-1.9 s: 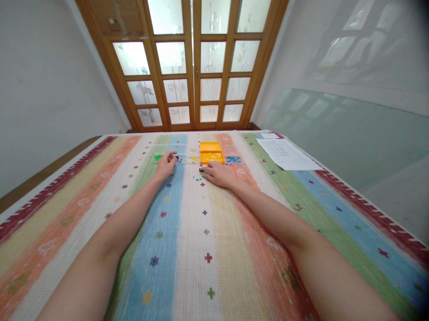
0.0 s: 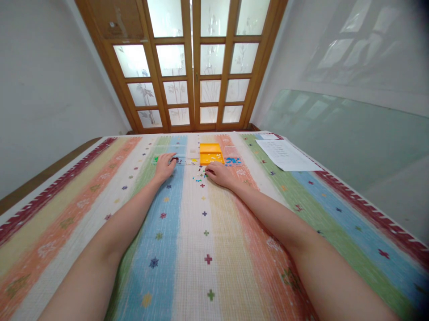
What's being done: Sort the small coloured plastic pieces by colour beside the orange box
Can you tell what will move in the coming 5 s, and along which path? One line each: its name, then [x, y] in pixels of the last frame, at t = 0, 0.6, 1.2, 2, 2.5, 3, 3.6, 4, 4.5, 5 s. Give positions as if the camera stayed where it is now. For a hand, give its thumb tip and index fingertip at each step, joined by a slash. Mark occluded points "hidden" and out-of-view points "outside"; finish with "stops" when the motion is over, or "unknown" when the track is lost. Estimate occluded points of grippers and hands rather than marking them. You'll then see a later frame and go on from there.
left hand: [175, 160]/[177, 155] [173, 164]/[177, 162] [174, 165]/[176, 162] [174, 164]/[177, 163] [174, 164]/[179, 162] [162, 159]/[166, 153] [168, 159]/[173, 157] [193, 178]/[196, 179] stops

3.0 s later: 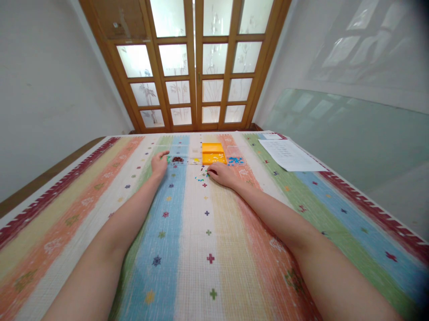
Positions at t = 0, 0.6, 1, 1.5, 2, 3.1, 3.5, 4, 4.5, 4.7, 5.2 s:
small green plastic piece: hidden hidden hidden hidden hidden [198, 172] [168, 158] [160, 159] hidden hidden hidden
left hand: [165, 158]/[169, 153] [170, 159]/[175, 157] [196, 178]/[199, 178] [198, 179]/[199, 180] [198, 178]/[200, 178] [199, 174]/[199, 174] [171, 157]/[172, 157] [164, 158]/[163, 157] [202, 179]/[205, 179] [205, 183]/[207, 183] [214, 190]/[217, 188]

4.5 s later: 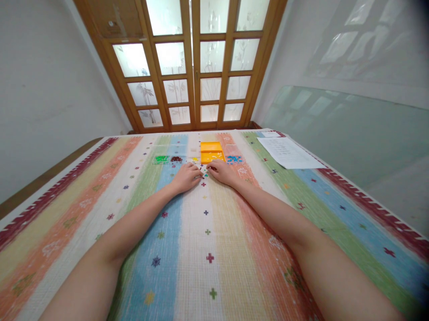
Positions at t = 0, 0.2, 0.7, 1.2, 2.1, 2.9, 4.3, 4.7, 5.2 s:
small dark brown plastic piece: hidden [214, 186] [214, 186] [213, 187] [199, 169] hidden hidden hidden hidden
left hand: [201, 179]/[203, 178] [204, 182]/[206, 182] [213, 189]/[216, 187] [212, 190]/[211, 191] [197, 173]/[200, 173] [193, 170]/[196, 167] [180, 160]/[183, 156] [185, 163]/[187, 160] [191, 169]/[194, 166]

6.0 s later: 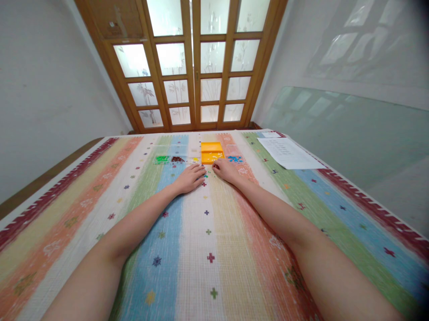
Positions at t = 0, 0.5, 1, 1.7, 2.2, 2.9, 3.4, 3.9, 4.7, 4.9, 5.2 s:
small blue plastic piece: hidden hidden hidden hidden hidden hidden hidden hidden [205, 175] [205, 175] [209, 166]
left hand: [205, 180]/[209, 174] [205, 179]/[210, 177] [204, 178]/[209, 177] [176, 155]/[183, 155] [167, 152]/[174, 152] [196, 170]/[200, 168] [209, 181]/[212, 175] [192, 166]/[197, 162] [161, 154]/[165, 154] [163, 154]/[166, 154] [174, 158]/[176, 156]
right hand: [215, 168]/[214, 170] [217, 164]/[214, 164] [214, 166]/[214, 168] [224, 157]/[222, 155] [221, 159]/[219, 157] [218, 163]/[215, 162] [218, 162]/[214, 161] [218, 163]/[214, 163] [207, 175]/[205, 175] [206, 177]/[205, 177] [211, 168]/[210, 169]

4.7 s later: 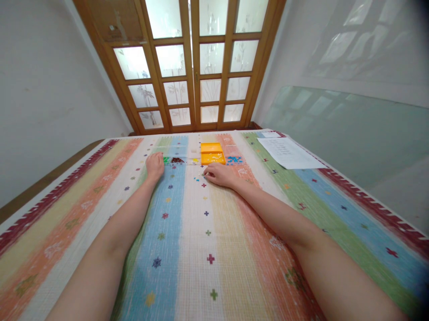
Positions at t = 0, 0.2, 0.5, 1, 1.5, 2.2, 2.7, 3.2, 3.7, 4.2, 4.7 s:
small blue plastic piece: [204, 176] [205, 176] [209, 167] [233, 155] hidden hidden hidden hidden hidden hidden hidden
left hand: [161, 155]/[164, 155] [163, 155]/[166, 156] [174, 159]/[176, 157] [192, 169]/[195, 168] [201, 179]/[204, 175] [201, 179]/[204, 174] [199, 176]/[203, 173] [206, 162]/[209, 159] [193, 173]/[197, 169] [187, 177]/[189, 170] [187, 176]/[190, 171]
right hand: [207, 176]/[205, 176] [206, 177]/[205, 178] [211, 168]/[209, 170] [235, 154]/[232, 153] [219, 163]/[216, 163] [217, 163]/[215, 163] [220, 165]/[217, 164] [223, 172]/[223, 174] [224, 172]/[223, 174] [202, 175]/[200, 175] [204, 166]/[203, 167]

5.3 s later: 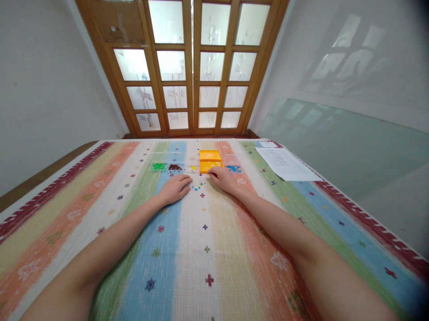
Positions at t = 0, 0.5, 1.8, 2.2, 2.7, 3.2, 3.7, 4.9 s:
small blue plastic piece: [196, 189] [196, 189] [196, 189] [196, 189] [196, 189] [196, 189] [196, 190] [230, 164]
left hand: [190, 188]/[194, 181] [205, 190]/[210, 186] [195, 180]/[199, 177] [214, 199]/[219, 191] [199, 183]/[204, 177] [161, 163]/[165, 162] [177, 170]/[180, 167] [200, 190]/[202, 192]
right hand: [212, 175]/[208, 176] [214, 176]/[211, 177] [217, 172]/[215, 173] [218, 171]/[216, 172] [218, 171]/[215, 172] [205, 191]/[200, 191] [203, 196]/[195, 196] [232, 165]/[228, 162]

